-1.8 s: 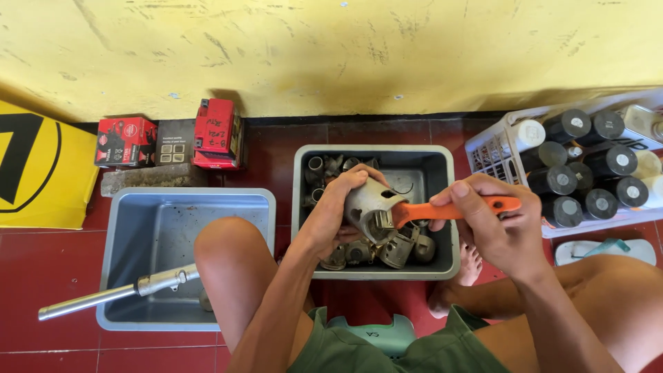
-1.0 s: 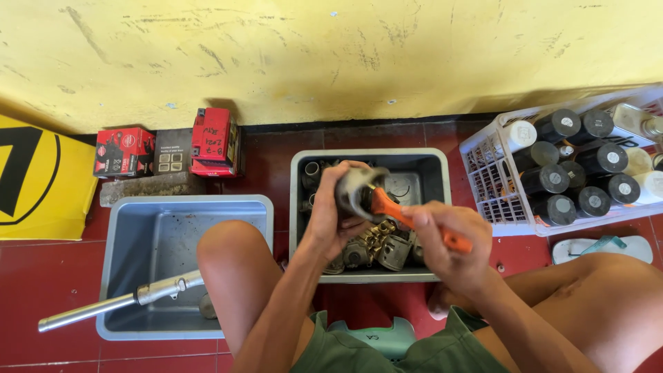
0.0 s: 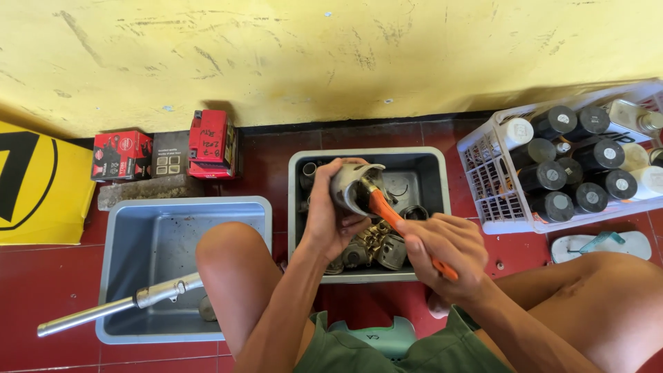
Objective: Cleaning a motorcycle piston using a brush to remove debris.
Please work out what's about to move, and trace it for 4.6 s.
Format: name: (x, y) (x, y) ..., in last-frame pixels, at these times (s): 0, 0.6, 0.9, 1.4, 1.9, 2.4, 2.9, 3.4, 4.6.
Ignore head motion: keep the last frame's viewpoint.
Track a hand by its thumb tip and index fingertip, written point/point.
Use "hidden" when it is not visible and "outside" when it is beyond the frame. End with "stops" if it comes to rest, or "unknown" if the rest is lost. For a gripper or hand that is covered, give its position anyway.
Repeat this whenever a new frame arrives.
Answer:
orange-handled paintbrush: (401, 226) (430, 213) (411, 216) (400, 215) (415, 218) (427, 214) (385, 206) (402, 213) (402, 209)
grey metal piston: (354, 186) (365, 206) (359, 190) (349, 178) (357, 200) (364, 201) (334, 174) (349, 187) (347, 177)
left hand: (334, 163)/(365, 168) (355, 173)/(374, 185) (346, 162)/(368, 168) (324, 151)/(355, 157) (342, 170)/(365, 173) (350, 165)/(374, 178) (309, 151)/(339, 163) (334, 160)/(355, 167) (327, 151)/(357, 171)
right hand: (406, 235)/(401, 232) (444, 187)/(428, 206) (421, 206)/(405, 209) (419, 225)/(405, 219) (427, 205)/(412, 211) (425, 194)/(414, 213) (393, 212)/(384, 204) (410, 203)/(394, 204) (418, 211)/(405, 209)

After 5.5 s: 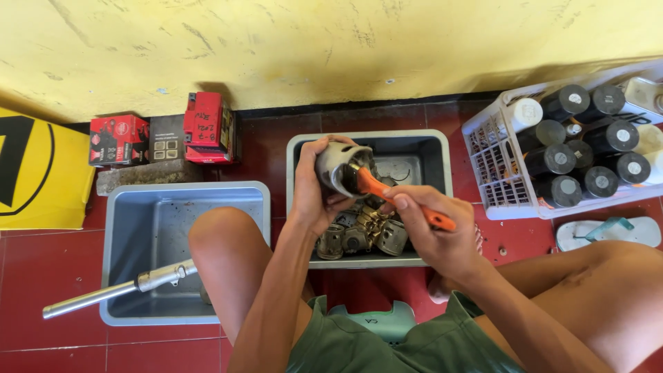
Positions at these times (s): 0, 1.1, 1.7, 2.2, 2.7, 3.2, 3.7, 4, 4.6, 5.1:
orange-handled paintbrush: (396, 199) (430, 199) (400, 194) (411, 201) (505, 187) (435, 197) (443, 173) (422, 178) (480, 168) (456, 189)
grey metal piston: (343, 169) (357, 187) (345, 158) (351, 183) (329, 175) (345, 166) (344, 171) (333, 172) (347, 163) (361, 169)
left hand: (325, 138)/(352, 145) (339, 157)/(364, 164) (321, 131)/(350, 152) (339, 146)/(362, 159) (301, 140)/(336, 144) (344, 166)/(334, 119) (334, 167)/(337, 133) (306, 160)/(331, 133) (329, 152)/(338, 136) (332, 142)/(363, 141)
right hand: (398, 195)/(387, 193) (444, 182)/(427, 194) (408, 192)/(390, 188) (417, 189)/(402, 199) (566, 168)/(530, 191) (439, 209)/(431, 197) (467, 153)/(450, 165) (464, 160)/(441, 168) (517, 163)/(500, 167) (490, 182)/(472, 183)

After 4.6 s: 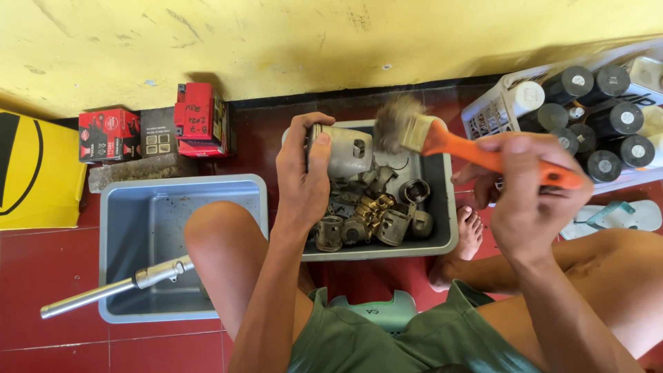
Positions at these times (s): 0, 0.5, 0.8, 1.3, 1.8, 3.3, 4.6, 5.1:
orange-handled paintbrush: (477, 152) (452, 174) (540, 149) (289, 245) (123, 323) (165, 265) (172, 294) (147, 267)
grey metal piston: (342, 151) (358, 158) (306, 164) (10, 341) (121, 336) (141, 310) (148, 304) (169, 292)
left hand: (323, 140)/(332, 124) (327, 131)/(358, 129) (273, 140)/(307, 128) (88, 315)/(29, 296) (157, 324)/(128, 318) (169, 305)/(142, 295) (167, 303)/(160, 289) (184, 297)/(152, 284)
right hand: (514, 145)/(496, 151) (487, 166)/(469, 168) (605, 152)/(567, 147) (315, 242)/(289, 225) (112, 323)/(125, 315) (164, 254)/(168, 255) (170, 298)/(170, 294) (148, 279)/(144, 259)

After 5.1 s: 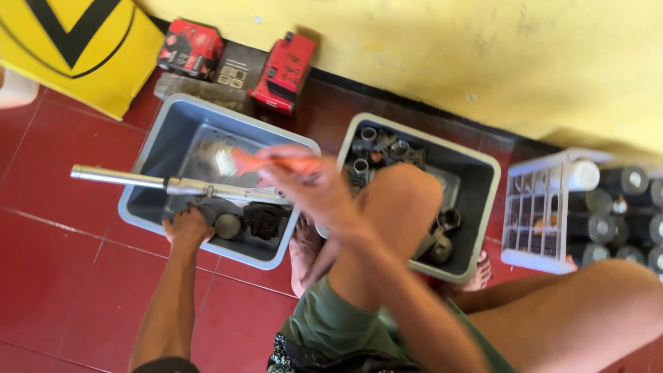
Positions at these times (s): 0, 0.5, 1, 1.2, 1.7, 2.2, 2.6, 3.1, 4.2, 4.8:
orange-handled paintbrush: (259, 163) (579, 163) (557, 165) (552, 164) (617, 137) (659, 114) (622, 142) (631, 130) (621, 132) (652, 126)
grey metal piston: (203, 216) hidden hidden hidden hidden hidden (220, 207) stops
grey metal piston: (417, 236) (417, 236) (426, 227) (418, 229) (451, 183) (448, 108) (450, 104) (447, 103) (451, 117) (458, 108)
left hand: (211, 227)/(186, 205) (426, 180)/(439, 155) (431, 233)/(437, 212) (428, 236)/(435, 221) (486, 182)/(466, 155) (466, 86)/(472, 94) (438, 80)/(472, 88) (436, 72)/(478, 69) (492, 105)/(483, 87) (471, 81)/(481, 74)
right hand: (259, 172)/(256, 156) (574, 166)/(570, 152) (552, 167)/(550, 164) (548, 168)/(546, 167) (613, 132)/(611, 135) (661, 102)/outside (610, 138)/(604, 129) (637, 121)/(612, 112) (615, 116)/(592, 117) (659, 115)/(650, 114)

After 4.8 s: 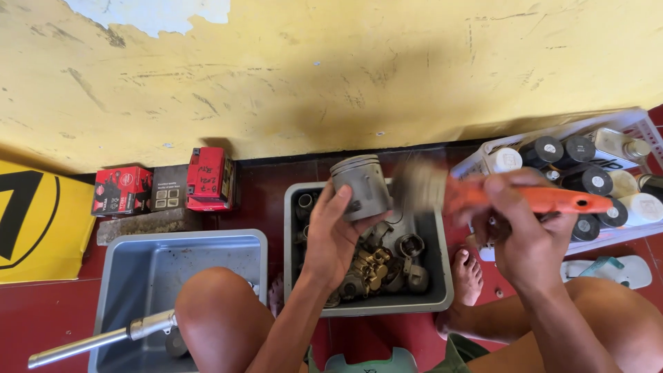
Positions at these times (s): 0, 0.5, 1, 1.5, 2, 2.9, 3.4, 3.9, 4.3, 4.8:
orange-handled paintbrush: (497, 197) (478, 202) (481, 212) (499, 196) (474, 219) (484, 198) (472, 212) (473, 239) (485, 224) (484, 213)
grey metal piston: (362, 188) (359, 204) (362, 195) (366, 200) (353, 204) (362, 205) (360, 210) (351, 206) (352, 203) (363, 212)
left hand: (344, 191)/(358, 170) (355, 196)/(358, 179) (344, 182)/(368, 171) (340, 185)/(368, 178) (327, 183)/(360, 165) (337, 197)/(361, 167) (348, 196)/(376, 176) (323, 181)/(386, 183) (325, 183)/(380, 179) (359, 199)/(378, 182)
right hand: (498, 188)/(492, 187) (468, 194)/(457, 190) (475, 206)/(464, 203) (488, 193)/(488, 191) (464, 213)/(446, 216) (480, 189)/(466, 183) (462, 206)/(451, 203) (460, 234)/(448, 230) (478, 219)/(475, 217) (469, 203)/(457, 204)

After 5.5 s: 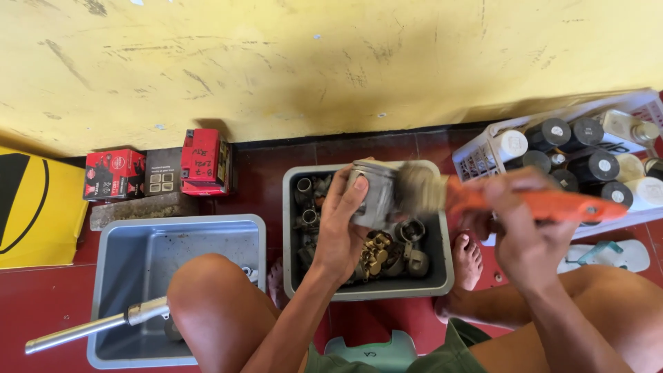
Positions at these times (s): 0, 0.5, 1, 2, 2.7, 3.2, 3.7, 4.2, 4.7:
orange-handled paintbrush: (508, 200) (494, 222) (516, 192) (517, 198) (448, 258) (471, 225) (482, 225) (453, 242) (430, 269)
grey metal piston: (372, 194) (372, 185) (381, 186) (373, 184) (366, 173) (367, 180) (368, 180) (370, 184) (364, 184)
left hand: (360, 184)/(369, 164) (354, 190)/(356, 149) (375, 197)/(360, 148) (352, 182)/(362, 163) (344, 179)/(345, 150) (362, 186)/(360, 142) (362, 186)/(363, 146) (366, 191)/(367, 145) (361, 189)/(371, 168)
right hand: (495, 189)/(487, 188) (476, 218)/(471, 215) (511, 177)/(497, 183) (505, 186)/(492, 184) (426, 263)/(422, 262) (443, 223)/(454, 209) (456, 226)/(466, 202) (430, 247)/(431, 245) (408, 274)/(413, 252)

